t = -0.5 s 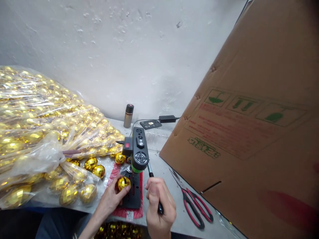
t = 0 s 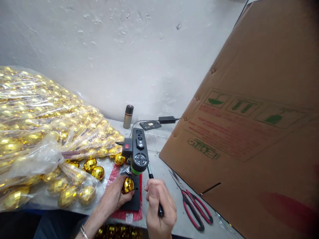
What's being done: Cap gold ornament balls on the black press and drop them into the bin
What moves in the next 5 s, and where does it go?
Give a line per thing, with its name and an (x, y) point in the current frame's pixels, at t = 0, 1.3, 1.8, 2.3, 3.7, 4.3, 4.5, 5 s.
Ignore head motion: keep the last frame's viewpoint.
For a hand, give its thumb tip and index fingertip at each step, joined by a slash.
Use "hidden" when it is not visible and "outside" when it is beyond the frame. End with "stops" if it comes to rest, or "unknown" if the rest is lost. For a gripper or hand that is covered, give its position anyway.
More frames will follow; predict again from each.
gold faceted ornament ball: (98, 173) (98, 173) (98, 173) (98, 173) (98, 173) (101, 173) (107, 172) (122, 185)
left hand: (131, 190)/(129, 178) (132, 191)/(133, 181) (132, 192)/(131, 181) (132, 191)/(131, 181) (130, 197)/(131, 182) (98, 178)/(106, 168) (108, 177)/(111, 164) (124, 181)/(120, 179)
right hand: (152, 187)/(146, 201) (153, 200)/(140, 207) unknown

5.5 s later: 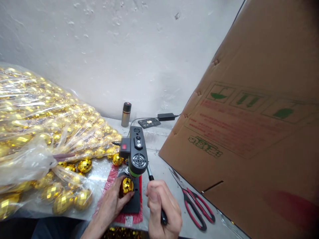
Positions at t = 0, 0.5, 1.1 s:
metal press lever with black grip: (152, 179) (149, 185) (149, 186)
right hand: (152, 190)/(144, 205) (151, 200)/(142, 214) (152, 205)/(140, 215)

